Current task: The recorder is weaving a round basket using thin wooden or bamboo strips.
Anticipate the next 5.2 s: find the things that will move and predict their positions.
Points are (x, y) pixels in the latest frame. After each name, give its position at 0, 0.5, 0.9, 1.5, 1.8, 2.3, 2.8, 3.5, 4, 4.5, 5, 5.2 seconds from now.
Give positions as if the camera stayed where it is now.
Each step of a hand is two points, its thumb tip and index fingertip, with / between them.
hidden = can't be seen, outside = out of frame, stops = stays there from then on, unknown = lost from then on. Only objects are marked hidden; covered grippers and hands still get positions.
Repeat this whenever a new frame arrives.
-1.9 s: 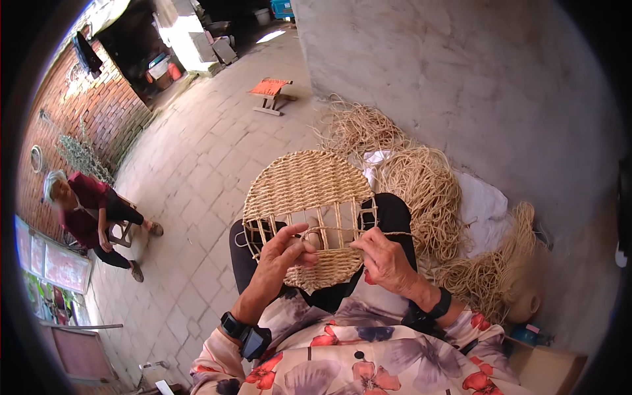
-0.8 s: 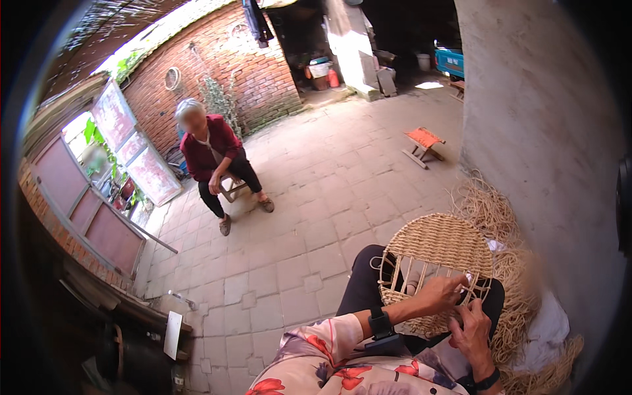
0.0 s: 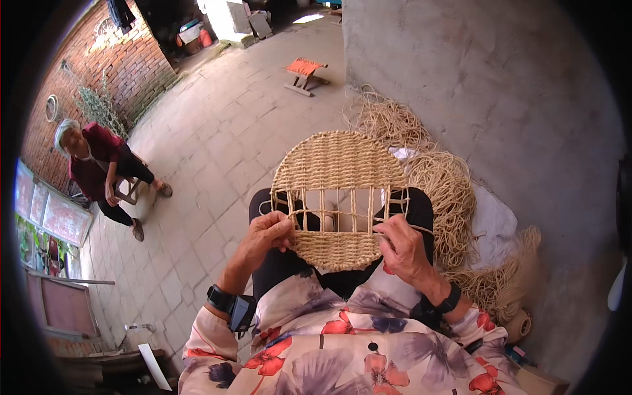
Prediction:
thin straw weaving strand: (334, 212) (346, 206) (360, 211) (312, 207) (332, 208) (338, 201) (305, 206) (321, 211) (307, 218) (246, 243) (255, 240) (285, 232)
left hand: (289, 219)/(290, 228) (346, 173)/(347, 177) (348, 205)/(346, 197) (285, 202)/(283, 200) (314, 191)/(317, 188) (298, 217)/(305, 203) (249, 212)/(248, 200) (282, 233)/(284, 224) (273, 230)/(272, 228) (175, 263)/(177, 268) (172, 255)/(172, 253) (249, 233)/(254, 226)
right hand: (382, 241)/(379, 229) (349, 256)/(350, 234) (350, 250)/(351, 234) (331, 253)/(321, 232) (324, 255)/(326, 235) (324, 252)/(322, 237) (281, 236)/(274, 222) (305, 230)/(302, 228) (301, 229)/(295, 219) (452, 191)/(452, 182) (386, 206)/(381, 201) (320, 229)/(318, 224)

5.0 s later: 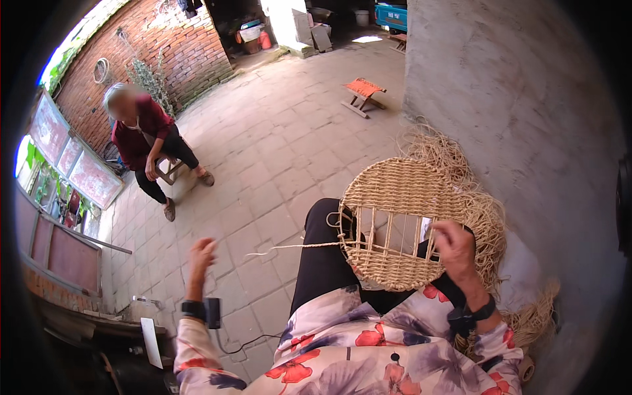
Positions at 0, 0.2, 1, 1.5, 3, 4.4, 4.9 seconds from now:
thin straw weaving strand: (301, 246) (333, 244) (347, 247) (338, 246) (356, 219) (371, 233) (385, 235)
left hand: (213, 243)/(213, 241) (307, 238)/(312, 233) (332, 244)/(332, 243) (327, 247)/(323, 244) (355, 238)/(352, 245) (356, 236)/(356, 248) (355, 241)/(356, 238)
right hand: (439, 236)/(436, 230) (380, 247)/(379, 242) (402, 261)/(396, 256) (347, 250)/(347, 244) (358, 215)/(358, 218) (398, 244)/(397, 243) (423, 241)/(412, 255)

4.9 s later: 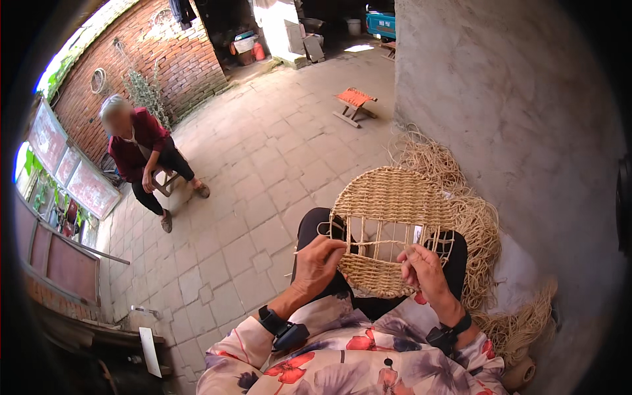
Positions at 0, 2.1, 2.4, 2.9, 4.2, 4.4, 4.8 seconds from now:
thin straw weaving strand: (375, 243) (410, 253) (384, 225) (411, 247) (443, 268) (447, 267) (432, 277)
left hand: (343, 250)/(343, 246) (387, 261)/(387, 259) (389, 257)/(384, 257) (386, 261)/(385, 259) (412, 267)/(412, 261) (419, 261)/(421, 258) (408, 264)/(410, 260)
right hand: (410, 247)/(400, 262) (442, 238)/(438, 243) (399, 227)/(397, 223) (430, 256)/(429, 247) (470, 270)/(463, 260) (497, 268)/(499, 262) (520, 282)/(529, 276)

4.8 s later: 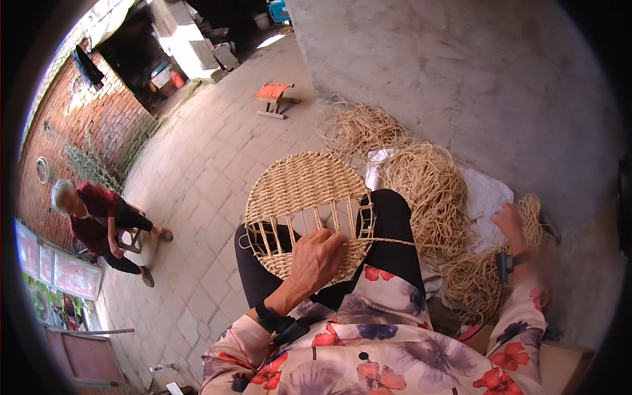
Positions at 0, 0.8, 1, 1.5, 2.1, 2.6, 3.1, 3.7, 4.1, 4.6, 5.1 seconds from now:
thin straw weaving strand: (395, 241) (368, 226) (371, 226) (374, 226) (397, 216) (380, 212) (375, 232) (369, 225) (372, 223) (335, 241) (348, 225)
left hand: (342, 247)/(343, 242) (353, 222)/(364, 208) (360, 225)/(377, 211) (368, 229)/(372, 211) (365, 243)/(359, 238) (365, 239)/(359, 236) (367, 243)/(360, 238) (361, 227)/(372, 212) (366, 230)/(373, 208) (307, 234)/(314, 223) (343, 208)/(345, 201)
right hand: (493, 216)/(501, 206) (370, 233)/(377, 235) (374, 234)/(378, 234) (366, 237)/(369, 231) (454, 219)/(468, 223) (393, 205)/(392, 205) (380, 234)/(384, 231) (371, 232)/(379, 236) (381, 229)/(384, 223) (363, 253)/(355, 237) (349, 263)/(353, 246)

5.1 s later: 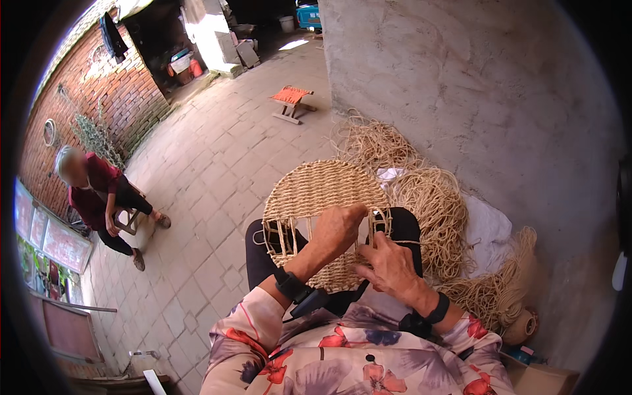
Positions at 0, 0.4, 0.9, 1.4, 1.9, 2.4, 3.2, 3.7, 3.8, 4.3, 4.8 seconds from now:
round woven basket base: (327, 224) (327, 225) (327, 226) (326, 226) (326, 226) (325, 225) (331, 223) (326, 226) (321, 227) (310, 230) (324, 228)
thin straw weaving strand: (363, 235) (353, 248) (310, 236) (335, 236) (302, 242) (301, 229) (315, 236) (269, 242) (271, 234) (271, 237) (283, 245)
left hand: (360, 218)/(363, 212) (342, 238)/(347, 221) (288, 223)/(290, 223) (332, 221)/(335, 218) (270, 246)/(280, 234) (295, 212)/(299, 206) (310, 235)/(307, 224) (239, 234)/(239, 228) (245, 238)/(245, 230) (261, 236)/(265, 224) (278, 254)/(279, 249)
right hand: (360, 271)/(366, 255) (363, 269)/(366, 251) (344, 266)/(335, 250) (335, 264)/(339, 253) (336, 263)/(335, 251) (315, 276)/(310, 255) (312, 268)/(308, 254) (318, 246)/(312, 234) (304, 229)/(297, 216) (287, 248)/(274, 233) (296, 251)/(292, 246)

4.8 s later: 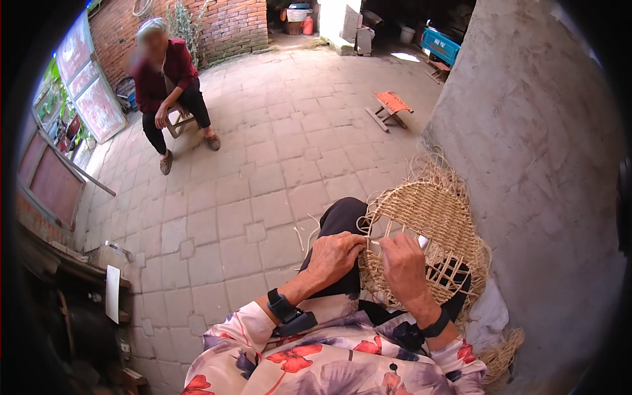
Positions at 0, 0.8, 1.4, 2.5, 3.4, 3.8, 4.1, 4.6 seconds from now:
thin straw weaving strand: (373, 241) (304, 236) (364, 248) (350, 216) (358, 228) (359, 228) (360, 228) (326, 217)
left hand: (362, 246)/(362, 242) (242, 214)/(238, 217) (353, 250)/(352, 245) (354, 238)/(352, 235) (360, 245)/(360, 243) (359, 249)/(362, 241) (359, 249)/(360, 244) (301, 179)/(301, 199)
right hand: (385, 253)/(384, 247) (442, 256)/(447, 243) (389, 261)/(387, 255) (374, 243)/(380, 242) (372, 257)/(371, 250) (375, 256)/(366, 252) (373, 254)/(365, 250) (346, 241)/(345, 233)

